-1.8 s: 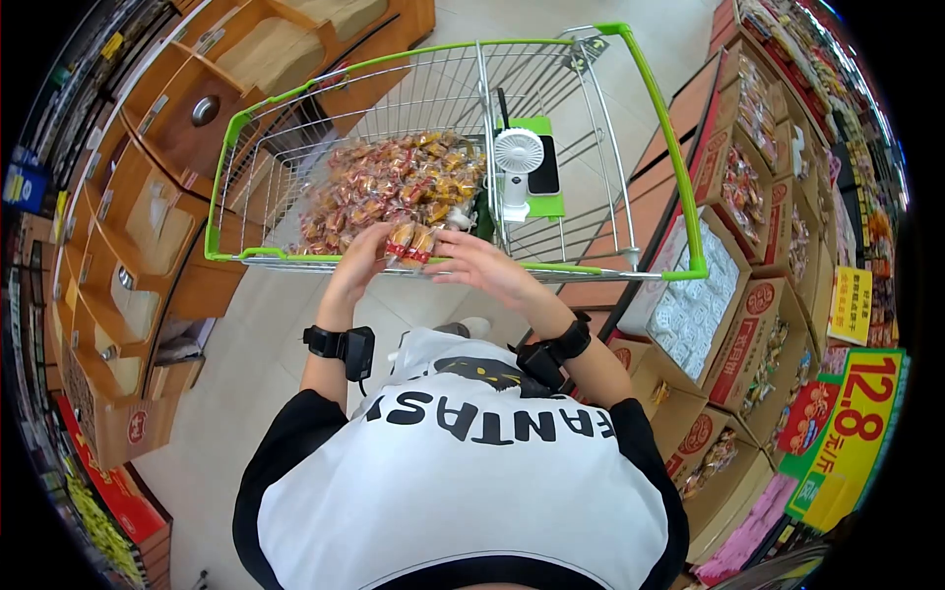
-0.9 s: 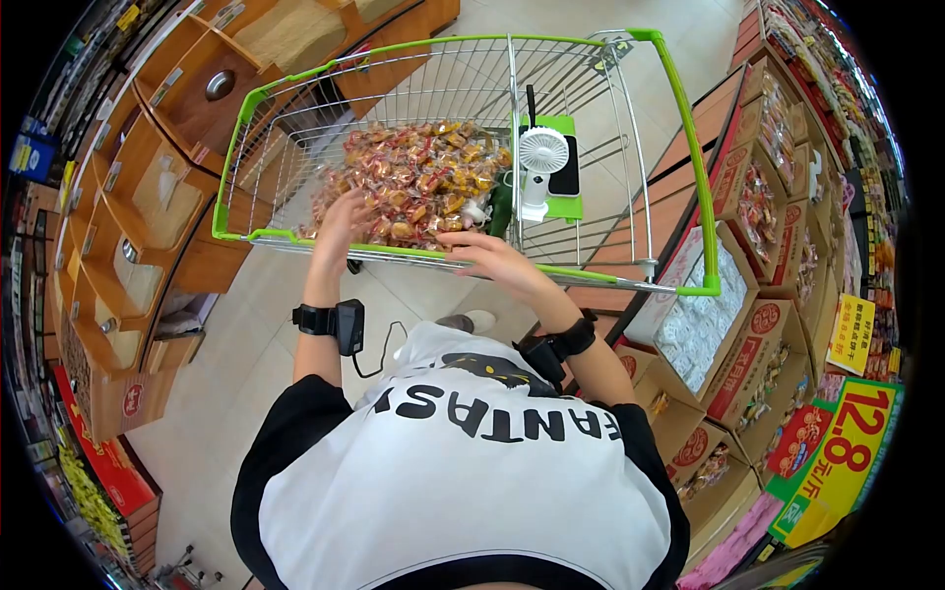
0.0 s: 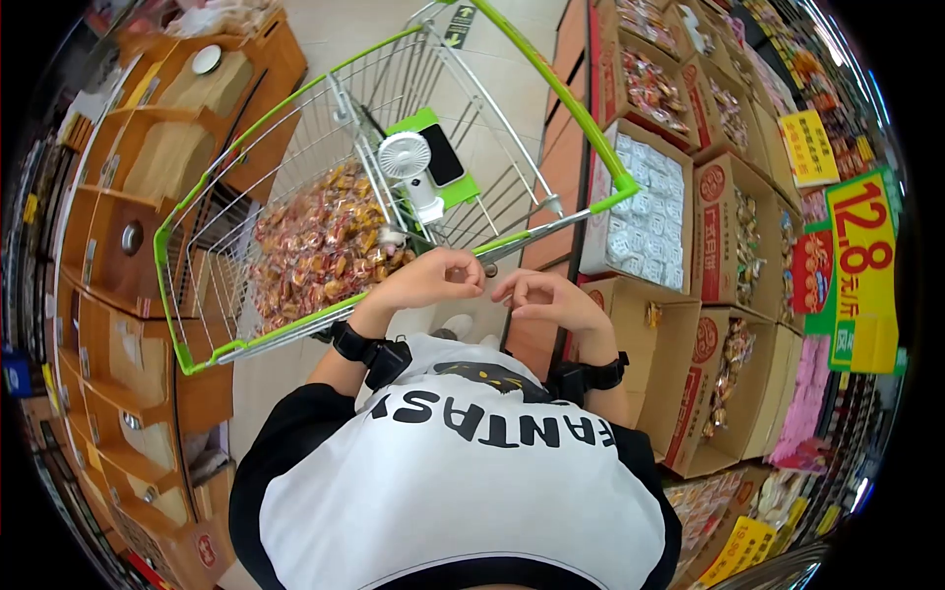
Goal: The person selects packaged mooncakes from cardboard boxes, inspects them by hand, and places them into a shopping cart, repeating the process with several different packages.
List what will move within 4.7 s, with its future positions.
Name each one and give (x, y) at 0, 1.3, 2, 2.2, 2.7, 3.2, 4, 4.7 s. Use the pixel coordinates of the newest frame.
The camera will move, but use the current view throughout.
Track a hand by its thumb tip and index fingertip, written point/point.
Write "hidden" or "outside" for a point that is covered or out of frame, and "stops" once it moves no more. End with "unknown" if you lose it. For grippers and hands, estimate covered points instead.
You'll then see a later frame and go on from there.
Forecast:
left hand: (476, 293)/(461, 287) (642, 352)/(638, 338) (649, 342)/(655, 340) (656, 334)/(658, 335) (666, 333)/(668, 336) (676, 333)/(678, 337) (672, 319)/(675, 322) (668, 317)/(671, 319)
right hand: (515, 313)/(531, 307) (696, 465)/(691, 479) (750, 473)/(754, 468) (767, 465)/(767, 452) (712, 423)/(708, 427) (684, 432)/(677, 439) (664, 428)/(657, 431) (679, 431)/(673, 429)

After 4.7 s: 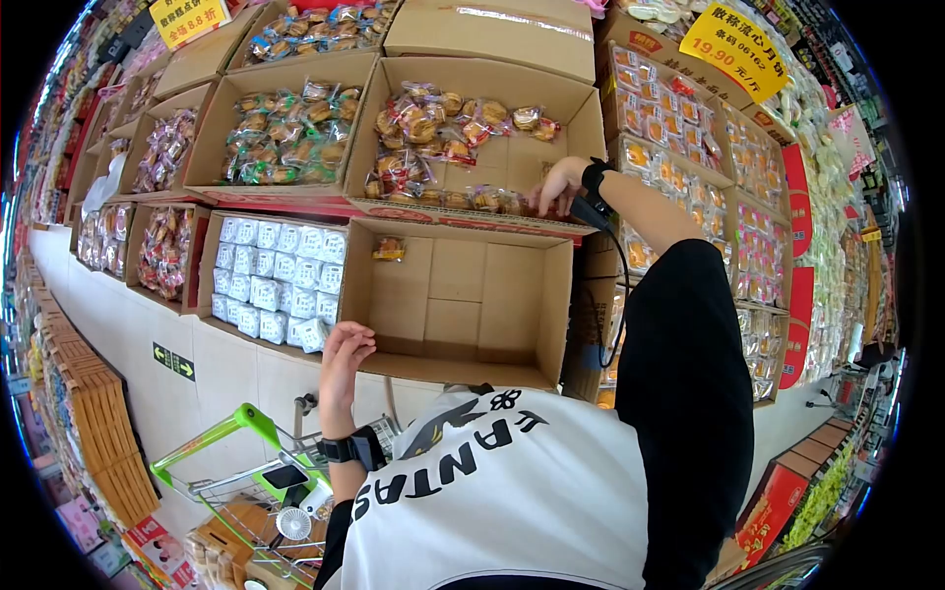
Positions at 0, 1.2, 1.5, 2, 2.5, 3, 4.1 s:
mooncake in clear and red wrapper: (511, 202) (514, 201) (512, 196) (449, 158) (340, 350) (349, 416) (326, 521)
mooncake in clear and red wrapper: (545, 202) (535, 201) (531, 195) (463, 148) (365, 384) (372, 449) (366, 512)
left hand: (358, 332)/(360, 326) (351, 334)/(355, 327) (356, 333)/(360, 326) (362, 339)/(365, 335) (330, 401)/(330, 365) (350, 452)/(333, 421) (319, 541)/(307, 549)
right hand: (535, 212)/(534, 207) (523, 211)/(528, 201) (523, 202)/(532, 188) (466, 162)/(474, 137) (375, 392)/(350, 362) (379, 457)/(376, 434) (372, 520)/(365, 498)

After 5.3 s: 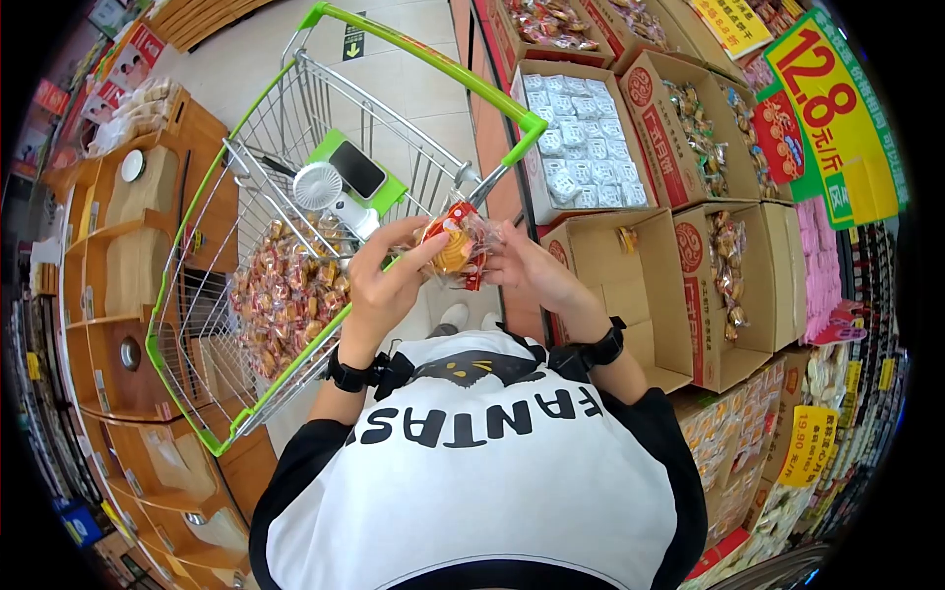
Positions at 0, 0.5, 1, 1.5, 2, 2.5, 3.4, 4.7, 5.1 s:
mooncake in clear and red wrapper: (449, 245) (377, 246) (349, 259) (304, 303) (259, 335) hidden hidden hidden hidden
mooncake in clear and red wrapper: (474, 263) (420, 241) (383, 228) (314, 291) (268, 327) hidden hidden hidden hidden
left hand: (418, 255)/(444, 234) (359, 266)/(359, 235) (353, 287)/(325, 257) (315, 305)/(279, 282) (262, 338)/(238, 326) (279, 329)/(275, 321) (440, 242)/(449, 232) (620, 288)/(625, 292) (631, 268)/(635, 273)
right hand: (501, 216)/(463, 226) (444, 223)/(421, 214) (387, 241)/(386, 215) (326, 257)/(313, 268) (269, 308)/(263, 322) (318, 329)/(310, 331) (488, 288)/(467, 270) (704, 358)/(697, 337) (759, 352)/(754, 342)

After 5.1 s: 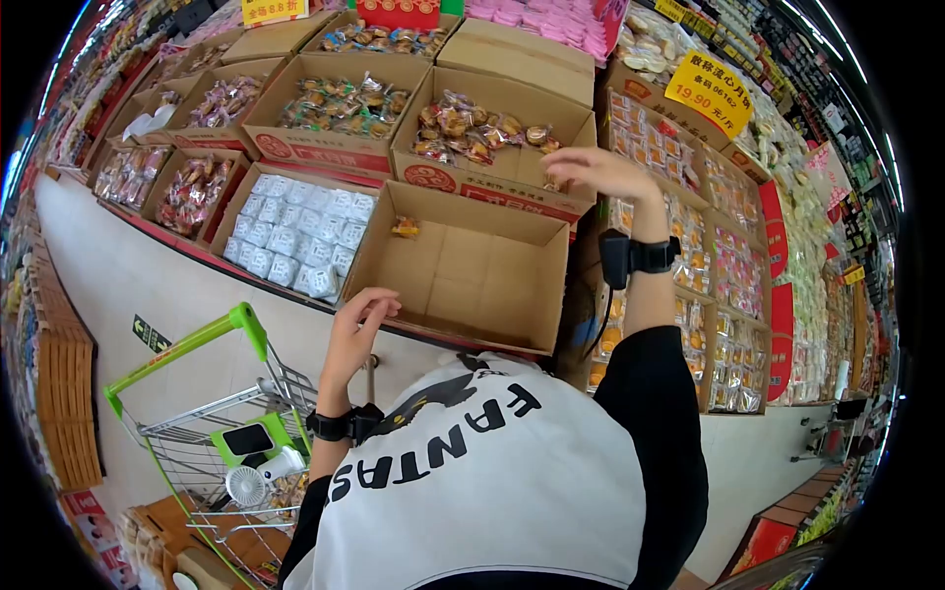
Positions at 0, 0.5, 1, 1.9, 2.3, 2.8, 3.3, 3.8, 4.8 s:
mooncake in clear and red wrapper: (549, 147) (549, 147) (548, 151) (545, 152) (544, 150) (539, 120) (444, 126) (397, 265) (299, 381)
mooncake in clear and red wrapper: (537, 134) (537, 134) (537, 134) (535, 134) (536, 134) (535, 100) (440, 81) (374, 213) (299, 341)
left hand: (384, 300)/(394, 293) (392, 257)/(401, 253) (427, 229)/(435, 227) (459, 223)/(464, 223) (449, 226)/(456, 224) (436, 222)/(444, 221) (394, 206)/(406, 202) (367, 266)/(358, 226) (295, 404)/(248, 376)
right hand: (555, 165)/(546, 160) (548, 108)/(551, 116) (542, 132)/(550, 141) (529, 142)/(542, 143) (528, 137)/(537, 141) (530, 108)/(534, 114) (465, 138)/(460, 107) (435, 249)/(408, 234) (344, 311)/(344, 216)

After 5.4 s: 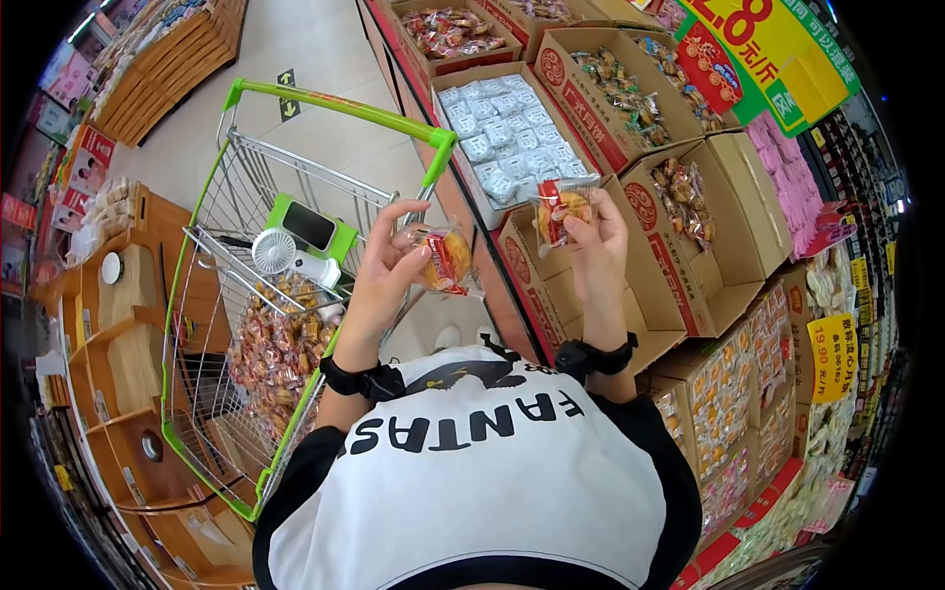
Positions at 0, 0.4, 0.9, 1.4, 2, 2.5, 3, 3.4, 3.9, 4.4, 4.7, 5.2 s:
mooncake in clear and red wrapper: (442, 258) (442, 250) (437, 262) (447, 274) (433, 272) (393, 277) (313, 348) (285, 394) (267, 420) hidden hidden hidden
mooncake in clear and red wrapper: (564, 214) (524, 228) (492, 249) (464, 267) (450, 266) (403, 265) (316, 336) (286, 385) (270, 409) hidden hidden hidden
left hand: (433, 249)/(421, 200) (436, 256)/(417, 212) (428, 252)/(423, 227) (441, 259)/(433, 232) (428, 254)/(421, 235) (380, 287)/(367, 237) (303, 359)/(288, 328) (269, 398)/(263, 385) (251, 424)/(257, 420) (253, 414)/(253, 402) (270, 377)/(274, 368) (291, 341)/(291, 343)
right hand: (563, 216)/(573, 194) (535, 210)/(526, 203) (502, 220)/(479, 220) (487, 214)/(442, 245) (444, 265)/(425, 246) (405, 293)/(391, 240) (322, 345)/(310, 321) (288, 382)/(283, 369) (269, 397)/(264, 383) (282, 392)/(273, 389) (290, 380)/(286, 384) (311, 367)/(319, 358)

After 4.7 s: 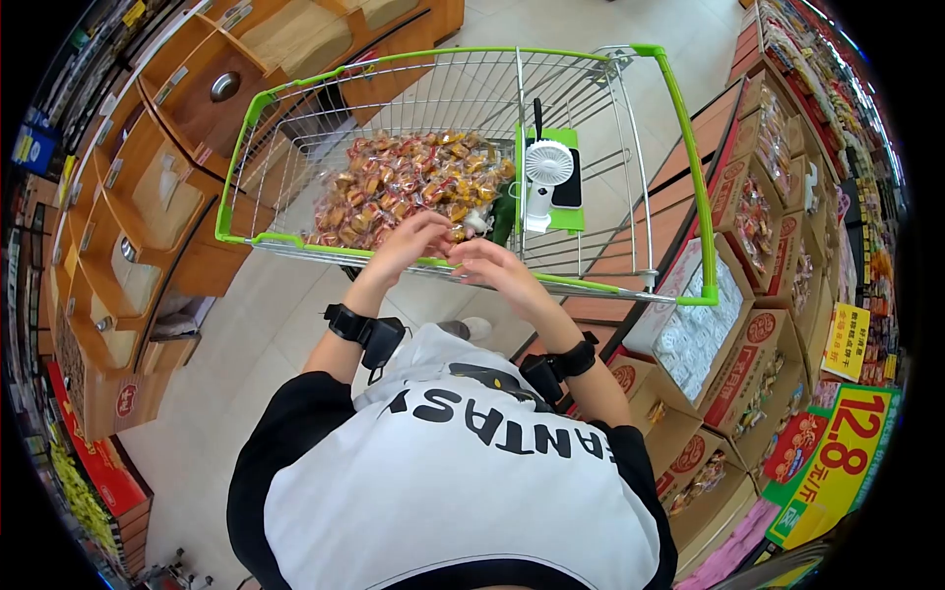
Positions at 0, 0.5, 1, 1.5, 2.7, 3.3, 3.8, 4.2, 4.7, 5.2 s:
left hand: (440, 223)/(450, 223) (509, 242)/(503, 241) (596, 293)/(593, 292) (653, 362)/(652, 358) (695, 484)/(697, 478) (720, 469)/(723, 465) (697, 462)/(700, 456) (687, 453)/(692, 448) (690, 454)/(690, 454) (689, 467)/(688, 464)
right hand: (466, 258)/(453, 250) (509, 285)/(520, 289) (587, 336)/(598, 342) (645, 416)/(650, 424) (666, 559)/(669, 551) (674, 545)/(675, 539) (670, 543)/(671, 536) stops

